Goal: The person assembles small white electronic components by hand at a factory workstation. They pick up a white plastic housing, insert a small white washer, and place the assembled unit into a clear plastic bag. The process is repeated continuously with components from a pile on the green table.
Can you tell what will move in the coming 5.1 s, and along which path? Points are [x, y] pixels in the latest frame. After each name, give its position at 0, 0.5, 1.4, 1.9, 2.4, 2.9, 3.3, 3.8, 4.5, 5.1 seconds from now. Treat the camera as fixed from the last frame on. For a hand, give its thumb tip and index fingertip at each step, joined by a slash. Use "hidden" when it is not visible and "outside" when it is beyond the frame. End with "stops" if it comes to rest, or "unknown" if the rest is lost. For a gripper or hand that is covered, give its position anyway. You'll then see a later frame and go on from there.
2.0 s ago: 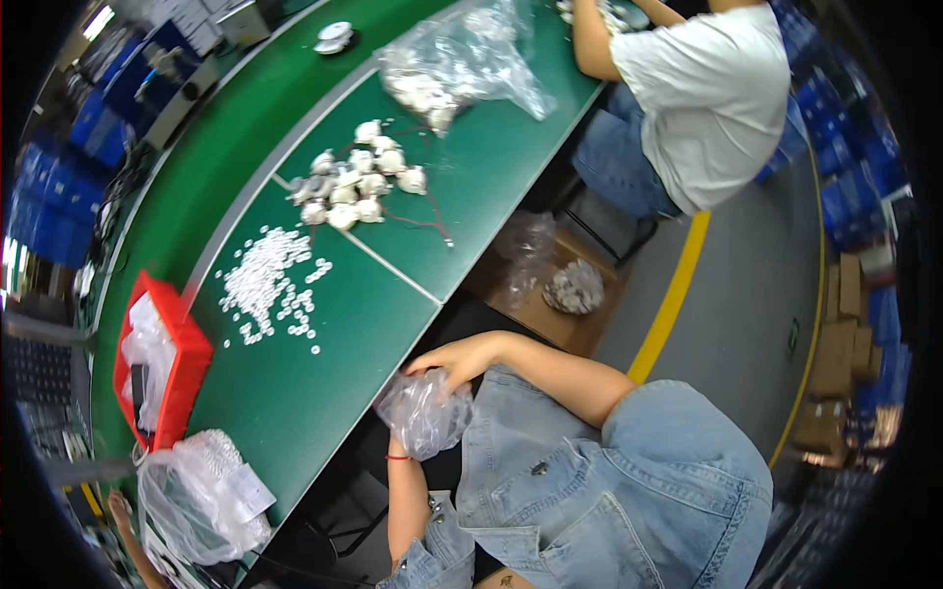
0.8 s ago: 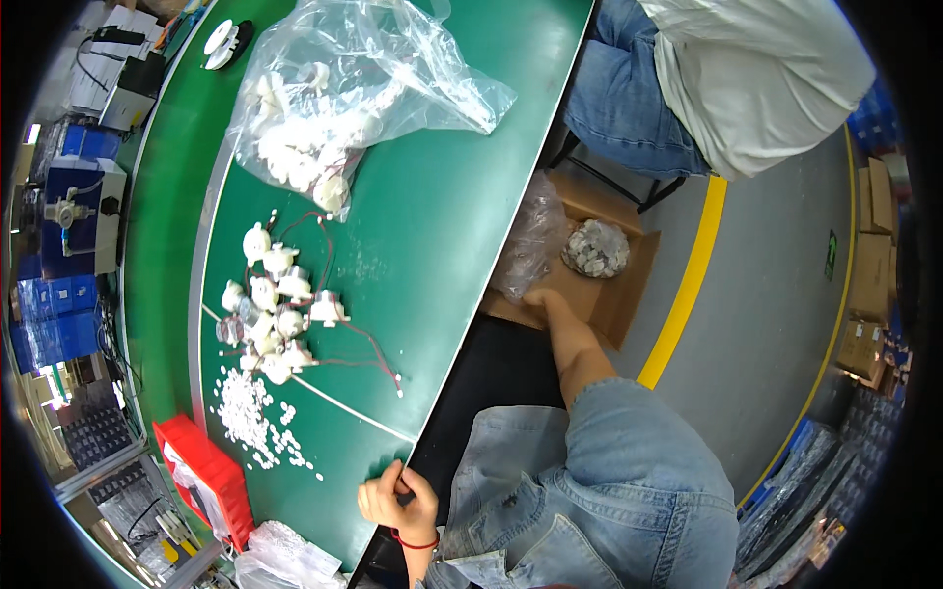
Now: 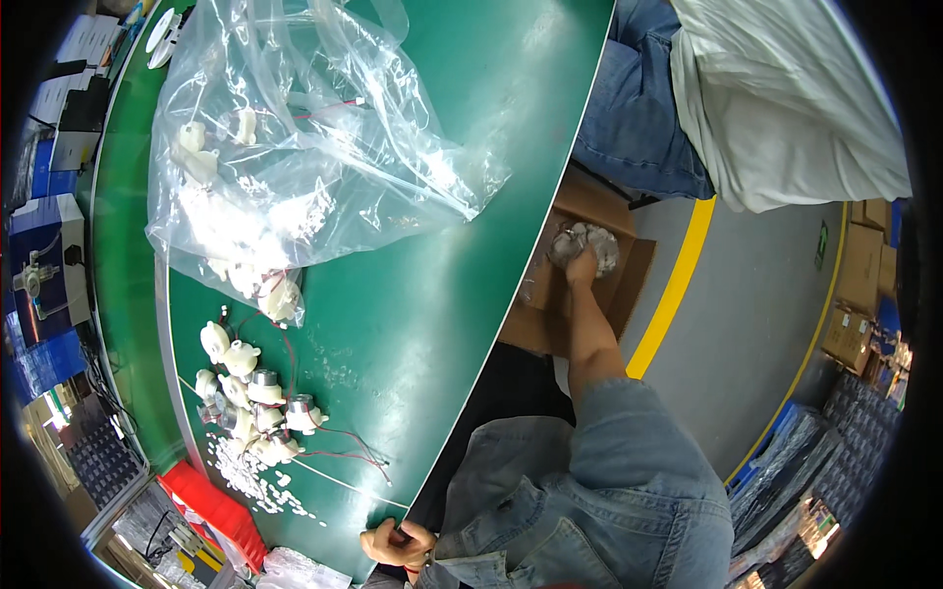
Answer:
clear plastic bag full of white motors: [584, 247] [576, 266] [666, 436] outside outside outside outside outside outside outside
left hand: [401, 517]/[388, 522] [395, 507]/[381, 509] [411, 497]/[408, 497] outside/[420, 551] outside/[313, 567] [321, 586]/[301, 562] [329, 576]/[302, 561] outside/[319, 581] [330, 588]/[312, 582] outside/[318, 588]
right hand: [580, 250]/[582, 247] [603, 246]/[596, 260] [854, 424]/[839, 419] unknown

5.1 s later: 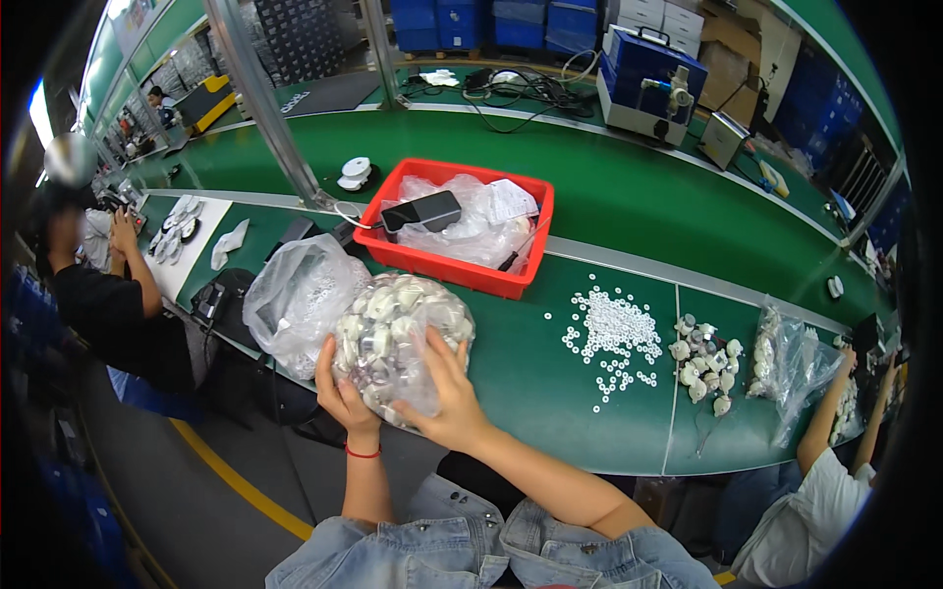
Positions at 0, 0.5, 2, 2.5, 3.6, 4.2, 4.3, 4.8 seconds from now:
clear plastic bag full of white motors: [401, 343] [412, 346] [418, 352] [413, 353] stops
left hand: [343, 377]/[330, 341] [377, 388]/[376, 362] [421, 404]/[418, 415] [469, 419]/[450, 425] [507, 435]/[472, 448] [492, 427]/[485, 437] stops
right hand: [396, 404]/[417, 339] [502, 395]/[478, 406] [450, 411]/[455, 414] [474, 441]/[487, 438] [491, 418]/[493, 423] [494, 423]/[497, 434] [491, 425]/[496, 439] [500, 415]/[510, 435]

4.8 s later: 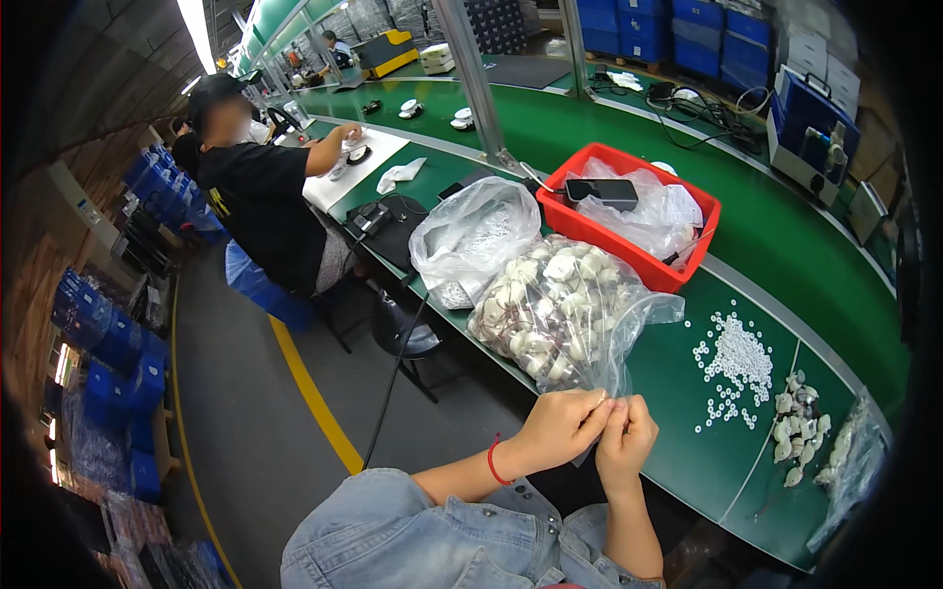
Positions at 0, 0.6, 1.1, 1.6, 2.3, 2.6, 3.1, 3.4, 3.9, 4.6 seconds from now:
clear plastic bag full of white motors: [561, 312] [562, 308] [563, 312] [561, 308] [570, 307] [580, 313] [599, 323] [578, 315] [583, 315] [594, 323]
left hand: [609, 402]/[591, 416] [589, 395]/[588, 378] [559, 335]/[555, 336] [602, 383]/[600, 376] [586, 356]/[586, 344] [571, 353]/[576, 338] [620, 429]/[642, 423] [571, 367]/[579, 345] [576, 377]/[579, 349] [598, 353]/[586, 323]
right hand: [619, 398]/[619, 422] [633, 386]/[650, 367] [678, 374]/[666, 392] [657, 385]/[669, 368] [607, 394]/[624, 361] [609, 386]/[656, 324] [572, 410]/[576, 391] [601, 342]/[605, 318] [610, 367]/[620, 345] [701, 365]/[689, 351]

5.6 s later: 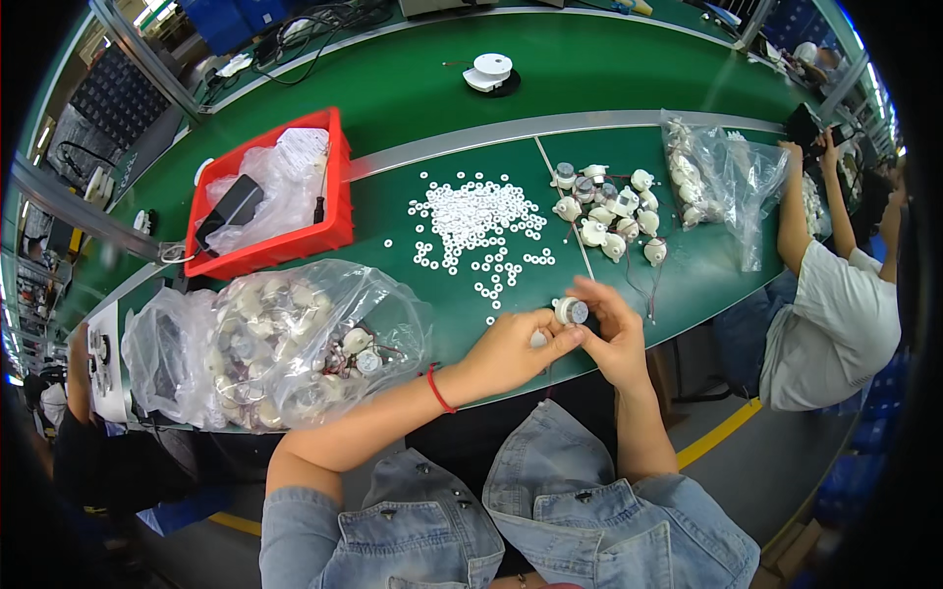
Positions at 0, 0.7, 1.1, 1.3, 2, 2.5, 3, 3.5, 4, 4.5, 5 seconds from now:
small white motor with wires: [570, 311] [573, 352] [575, 354] [575, 354] [575, 351] [559, 312] [551, 311] [556, 317] [559, 325] [577, 306] [570, 285]
small white motor with wires: [539, 339] [547, 359] [548, 362] [548, 362] [549, 359] [533, 332] [528, 330] hidden hidden hidden hidden
left hand: [579, 337]/[563, 340] [581, 367]/[570, 366] [583, 372]/[570, 365] [584, 372]/[569, 366] [584, 368]/[570, 363] [569, 320]/[572, 337] [559, 329]/[554, 305] [561, 336]/[546, 322] [564, 337]/[542, 325] [572, 334]/[553, 317] [568, 337]/[549, 342]
right hand: [568, 329]/[578, 281] [556, 276]/[566, 260] [557, 276]/[564, 275] [557, 271]/[563, 270] [556, 260]/[564, 258] [565, 317]/[560, 296] [545, 331]/[559, 285] [542, 332]/[556, 298] [560, 317]/[564, 305] [598, 287]/[581, 294] [586, 273]/[578, 276]

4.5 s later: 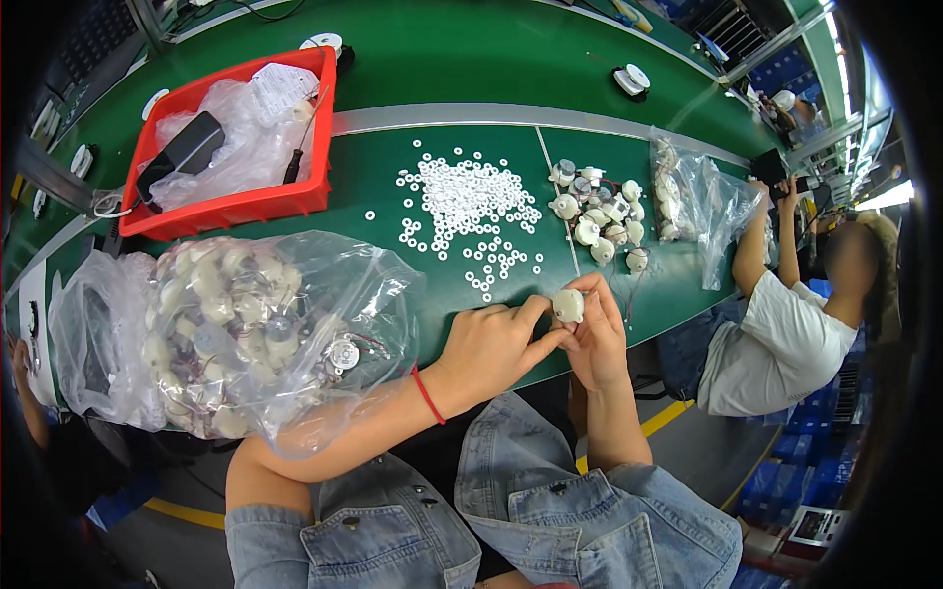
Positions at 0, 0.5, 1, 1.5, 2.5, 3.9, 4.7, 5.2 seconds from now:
small white motor with wires: [567, 306] [559, 284] [557, 265] [558, 267] [556, 265] [651, 215] hidden hidden
small white motor with wires: hidden hidden hidden hidden hidden [535, 328] [547, 315] [585, 315]
left hand: [558, 333]/[540, 315] [553, 335]/[533, 339] [558, 344]/[532, 347] [560, 348]/[538, 349] [563, 349]/[539, 350] [561, 333]/[565, 325] [551, 331]/[546, 267] [563, 345]/[575, 288]
right hand: [593, 290]/[572, 294] [578, 274]/[566, 276] [559, 270]/[563, 253] [563, 271]/[563, 255] [560, 266]/[563, 254] [652, 216]/[655, 212] [527, 340]/[549, 302] [571, 332]/[584, 287]

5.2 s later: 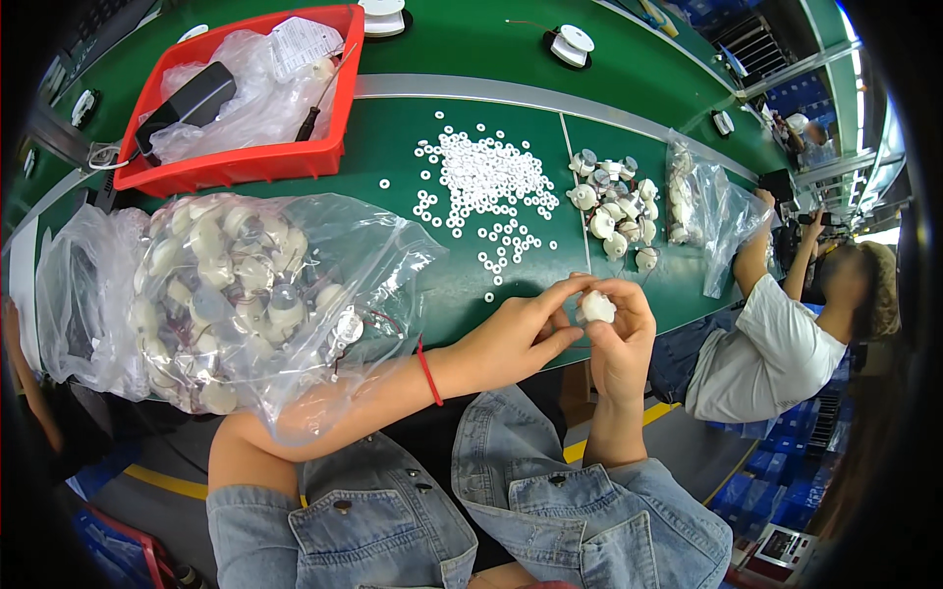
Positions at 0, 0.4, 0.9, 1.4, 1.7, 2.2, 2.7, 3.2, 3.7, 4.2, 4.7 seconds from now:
small white motor with wires: [597, 308] [575, 296] [607, 275] [581, 262] [568, 281] [567, 303] [577, 264] [573, 246] [573, 247] [575, 246] [565, 241]
left hand: [571, 336]/[589, 280] [564, 324]/[572, 284] [571, 334]/[577, 309] [565, 332]/[565, 319] [569, 334]/[571, 322] [565, 334]/[570, 324] [566, 326]/[571, 312] [566, 331]/[568, 323] unknown
right hand: [583, 324]/[599, 280] [553, 311]/[581, 279] [600, 280]/[602, 253] [598, 260]/[585, 250] [599, 264]/[572, 263] [573, 291]/[563, 275] [586, 253]/[579, 253] [579, 235]/[581, 236] [577, 234]/[580, 236] [574, 239]/[586, 235] [567, 247]/[576, 233]

